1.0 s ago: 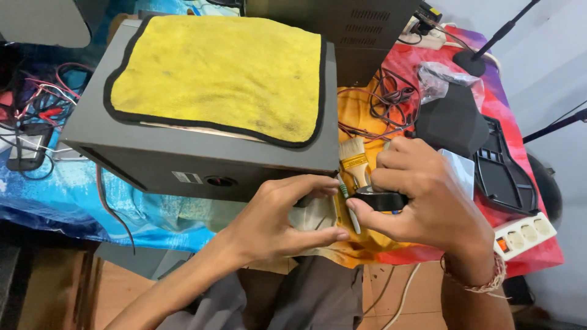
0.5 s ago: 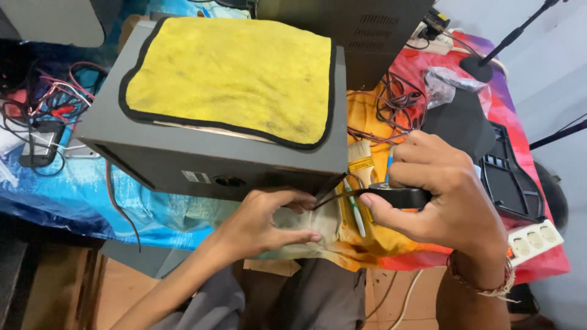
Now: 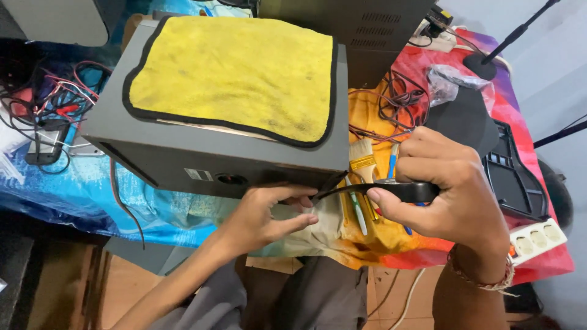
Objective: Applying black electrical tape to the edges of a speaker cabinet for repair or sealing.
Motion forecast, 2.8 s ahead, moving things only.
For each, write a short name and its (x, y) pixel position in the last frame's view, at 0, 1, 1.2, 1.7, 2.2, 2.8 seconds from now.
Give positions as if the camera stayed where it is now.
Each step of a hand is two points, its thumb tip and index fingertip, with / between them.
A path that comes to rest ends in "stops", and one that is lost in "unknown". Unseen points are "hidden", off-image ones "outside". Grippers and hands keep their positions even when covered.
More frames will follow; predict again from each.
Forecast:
roll of black electrical tape: (405, 191) (396, 200) (382, 192) (369, 189) stops
left hand: (314, 222)/(316, 196) (266, 204)/(272, 200) (241, 187)/(237, 157) (223, 162)/(226, 138) (227, 164)/(222, 138) (231, 163)/(219, 137)
right hand: (366, 189)/(420, 197) (363, 194)/(410, 204) (350, 183)/(391, 200) (338, 177)/(367, 196) (335, 177)/(364, 202) (334, 175)/(363, 200)

